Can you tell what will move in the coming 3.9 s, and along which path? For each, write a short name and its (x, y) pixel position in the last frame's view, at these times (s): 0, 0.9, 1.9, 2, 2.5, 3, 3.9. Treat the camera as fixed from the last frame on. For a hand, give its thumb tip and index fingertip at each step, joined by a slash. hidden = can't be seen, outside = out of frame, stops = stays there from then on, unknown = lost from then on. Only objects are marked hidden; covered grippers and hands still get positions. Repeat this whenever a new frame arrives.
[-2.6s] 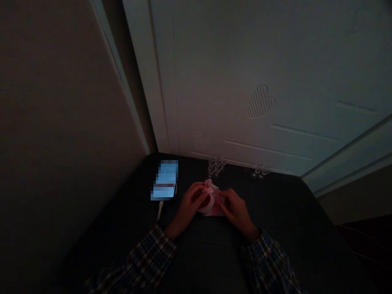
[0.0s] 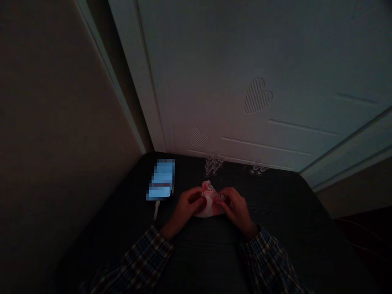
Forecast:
left hand: (206, 200)/(208, 195) (208, 197)/(211, 192) (203, 194)/(207, 189) (203, 193)/(206, 190) (201, 190)/(205, 185) (201, 194)/(204, 181) (210, 203)/(209, 203)

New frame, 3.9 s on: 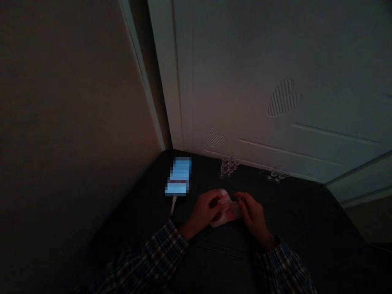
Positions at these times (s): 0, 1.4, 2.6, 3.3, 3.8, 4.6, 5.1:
small clear stemmed glass: (230, 202) (230, 197) (228, 203) (230, 197) (231, 195) (236, 192) (235, 195)
left hand: (225, 205)/(224, 205) (218, 195)/(223, 194) (223, 204)/(223, 204) (221, 198)/(223, 196) (221, 194)/(223, 188) (218, 192)/(221, 184) (223, 196)/(226, 200)
right hand: (240, 203)/(234, 197) (233, 203)/(232, 189) (234, 202)/(230, 203) (232, 204)/(232, 193) (234, 201)/(231, 192) (239, 197)/(240, 190) (238, 198)/(238, 194)

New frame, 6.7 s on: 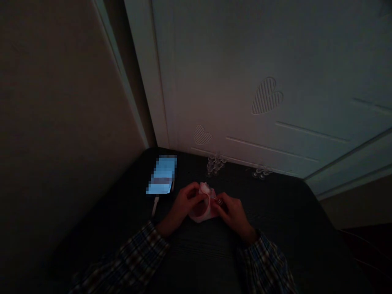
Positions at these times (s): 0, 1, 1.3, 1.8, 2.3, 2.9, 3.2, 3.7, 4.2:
left hand: (207, 195)/(205, 192) (205, 190)/(210, 185) (205, 191)/(209, 185) (203, 188)/(206, 189) (203, 189)/(210, 189) (205, 192)/(209, 197) (206, 191)/(208, 190) (206, 193)/(209, 196) (210, 200)/(212, 196)
right hand: (215, 205)/(215, 203) (216, 204)/(216, 201) (216, 205)/(214, 198) (219, 200)/(219, 196) (219, 201)/(218, 196) (219, 201)/(218, 197) (219, 201)/(218, 197) stops

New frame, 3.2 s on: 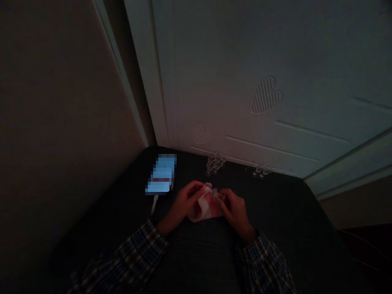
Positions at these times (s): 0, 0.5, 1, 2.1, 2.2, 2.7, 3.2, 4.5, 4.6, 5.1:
left hand: (205, 190)/(207, 189) (205, 192)/(208, 195) (209, 199)/(212, 195) (205, 191)/(208, 189) (205, 190)/(207, 189) (204, 188)/(205, 189) (211, 198)/(213, 194) (204, 196)/(208, 189) (204, 196)/(207, 189) (196, 191)/(203, 185)
right hand: (218, 200)/(218, 196) (219, 200)/(218, 198) (220, 197)/(218, 198) (214, 200)/(213, 190) (212, 203)/(213, 191) (212, 203)/(213, 194) (224, 196)/(220, 196) (212, 206)/(214, 198) stops

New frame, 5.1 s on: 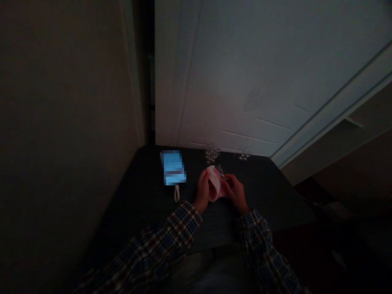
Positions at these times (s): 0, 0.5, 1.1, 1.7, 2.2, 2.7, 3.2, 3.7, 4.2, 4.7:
pink and white striped cloth: (215, 185) (216, 184) (216, 186) (206, 198) (208, 193) (208, 189) (212, 189) (210, 189) stops
small clear stemmed glass: (220, 172) (221, 173) (217, 174) (206, 176) (211, 176) (212, 180) (214, 178) (214, 177) (211, 179) (208, 174)
left hand: (209, 174)/(212, 170) (216, 173)/(216, 169) (214, 173)/(214, 172) (208, 179)/(207, 180) (209, 183)/(207, 173) (207, 178)/(206, 172) (210, 184)/(208, 171) (212, 183)/(209, 171) (213, 183)/(210, 176) (211, 180)/(208, 175)
right hand: (224, 182)/(223, 178) (225, 182)/(223, 176) (221, 183)/(219, 178) (211, 184)/(210, 182) (218, 182)/(216, 181) (219, 182)/(217, 183) (219, 181)/(217, 184) (220, 181)/(217, 183) (216, 183)/(213, 186) (215, 182)/(212, 183)

